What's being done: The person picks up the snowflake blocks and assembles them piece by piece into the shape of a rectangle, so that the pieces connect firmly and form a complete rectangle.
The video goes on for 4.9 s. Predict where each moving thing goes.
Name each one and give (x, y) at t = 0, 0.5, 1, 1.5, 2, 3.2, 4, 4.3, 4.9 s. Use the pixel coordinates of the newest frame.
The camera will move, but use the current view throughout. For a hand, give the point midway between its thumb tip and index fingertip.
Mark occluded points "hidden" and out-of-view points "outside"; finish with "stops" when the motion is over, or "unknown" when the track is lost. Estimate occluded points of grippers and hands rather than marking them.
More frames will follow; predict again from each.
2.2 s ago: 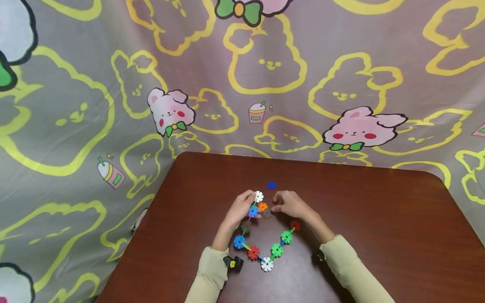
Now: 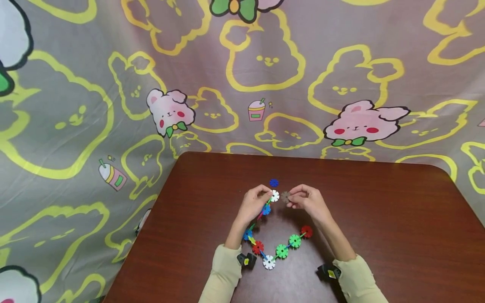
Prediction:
multicolored snowflake block frame: (258, 247) (258, 248) (258, 247) (258, 246) (262, 249) (276, 255) (267, 247) (267, 248) (272, 248)
gray-brown snowflake block: (286, 198) (284, 199) (286, 199) (284, 198) (283, 197) (281, 199) (261, 192) (261, 193) (268, 191)
orange snowflake block: (265, 205) (265, 205) (265, 205) (265, 205) (265, 205) (265, 205) (264, 204) (270, 202) (284, 199)
left hand: (273, 193) (272, 192) (275, 194) (274, 192) (274, 192) (273, 197) (258, 192) (261, 193) (267, 192)
right hand: (289, 196) (285, 197) (287, 197) (286, 197) (285, 197) (282, 199) (263, 206) (270, 199) (285, 196)

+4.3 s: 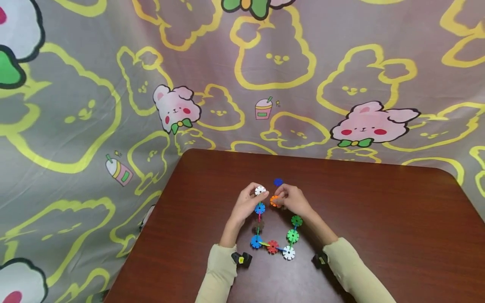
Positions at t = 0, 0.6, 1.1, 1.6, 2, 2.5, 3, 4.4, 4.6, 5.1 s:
multicolored snowflake block frame: (272, 247) (277, 247) (277, 247) (279, 250) (280, 251) (282, 253) (284, 255) stops
gray-brown snowflake block: (267, 192) (274, 191) (276, 191) (281, 194) (283, 195) (284, 197) (278, 198) stops
orange snowflake block: (275, 201) (290, 199) (289, 201) (291, 199) (292, 200) (291, 201) (286, 199) stops
dark blue snowflake block: (278, 182) (278, 182) (278, 182) (278, 182) (278, 182) (278, 182) (278, 182) (298, 196) (301, 201) (301, 203)
left hand: (266, 192) (273, 192) (276, 188) (281, 192) (282, 192) (284, 192) (282, 199) stops
right hand: (275, 199) (291, 196) (291, 196) (292, 197) (293, 197) (293, 197) (290, 191) (300, 195) (303, 199) (303, 203)

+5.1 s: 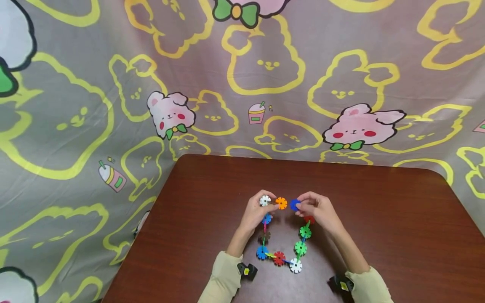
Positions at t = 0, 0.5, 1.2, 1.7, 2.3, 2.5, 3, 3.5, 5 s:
multicolored snowflake block frame: (279, 258) (280, 258) (281, 260) (281, 260) (286, 261) (287, 260) (287, 260) (289, 241) hidden
right hand: (297, 204) (296, 205) (297, 204) (296, 205) (296, 203) (307, 203) (314, 214) (314, 203) unknown

